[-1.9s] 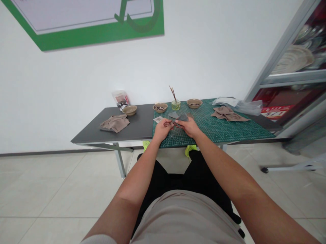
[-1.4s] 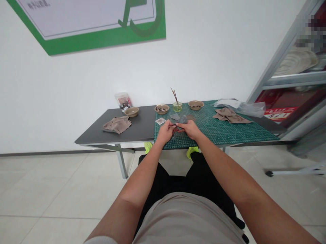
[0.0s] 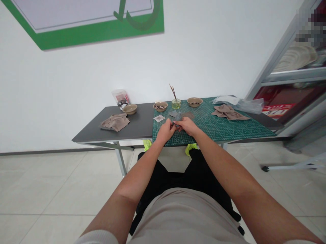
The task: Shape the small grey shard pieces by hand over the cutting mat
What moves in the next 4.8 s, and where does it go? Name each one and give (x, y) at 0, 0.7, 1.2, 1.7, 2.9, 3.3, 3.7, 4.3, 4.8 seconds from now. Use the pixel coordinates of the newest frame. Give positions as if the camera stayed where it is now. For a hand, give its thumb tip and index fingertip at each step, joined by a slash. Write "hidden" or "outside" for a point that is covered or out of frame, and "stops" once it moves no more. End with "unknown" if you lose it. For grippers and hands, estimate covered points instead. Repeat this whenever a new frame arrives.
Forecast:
grey sandpaper piece with pale backing: (178, 118) (178, 118) (179, 118) (179, 119) (182, 118) (180, 118) (181, 119) (180, 129) (177, 129)
left hand: (175, 126)/(173, 127) (175, 125)/(172, 126) (174, 124)/(171, 126) (175, 126)/(172, 127) (174, 125)/(173, 122) (175, 125)/(174, 125) (174, 126)/(174, 125) (169, 122)/(171, 119) (174, 125)/(172, 122)
right hand: (172, 123)/(174, 125) (172, 121)/(174, 125) (172, 121)/(176, 125) (172, 122)/(176, 125) (176, 120)/(178, 118) (173, 123)/(176, 121) (174, 123)/(176, 122) (184, 128)/(179, 124) (174, 125)/(173, 120)

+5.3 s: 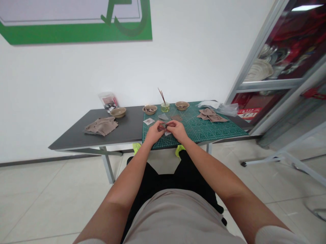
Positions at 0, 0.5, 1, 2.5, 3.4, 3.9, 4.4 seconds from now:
small dark brown shard: (164, 126) (168, 129) (168, 129) (172, 130) stops
left hand: (165, 130)/(166, 125) (166, 134)/(168, 132) (166, 132)/(166, 129) (165, 133)/(169, 133) stops
right hand: (167, 128)/(167, 124) (172, 129)/(170, 127) (169, 130)/(168, 129) (173, 130)/(171, 130) stops

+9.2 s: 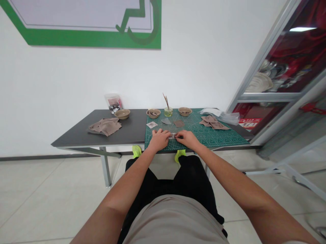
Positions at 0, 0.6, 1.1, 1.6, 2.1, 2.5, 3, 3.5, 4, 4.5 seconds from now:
small dark brown shard: (175, 136) (175, 136) (175, 135) (172, 135) (170, 137) (174, 134) (174, 135) (172, 136) (164, 132) (158, 129)
left hand: (167, 138)/(170, 138) (167, 137)/(170, 137) (168, 137)/(170, 137) (167, 137)/(170, 137) (168, 138)/(169, 138) (168, 138)/(171, 138) (168, 138)/(171, 138) (167, 137)/(170, 135) (164, 134)/(165, 132) (159, 130)/(159, 129)
right hand: (177, 138)/(175, 138) (176, 138)/(175, 139) (175, 136)/(175, 138) (174, 137)/(174, 138) (171, 139)/(171, 140) (175, 135)/(175, 136) (175, 137)/(175, 137) (173, 138)/(173, 139) (166, 133)/(167, 131) (166, 138)/(167, 130)

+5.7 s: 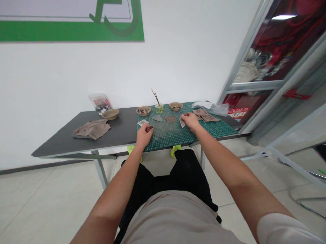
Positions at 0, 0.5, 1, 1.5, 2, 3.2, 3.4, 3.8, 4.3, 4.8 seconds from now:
grey sandpaper piece with pale backing: hidden hidden hidden hidden (172, 119) (170, 113) (169, 116) (175, 112) (174, 113) hidden
brown sandpaper piece: (171, 119) (174, 118) (177, 117) (180, 117) (178, 115) hidden hidden hidden hidden hidden

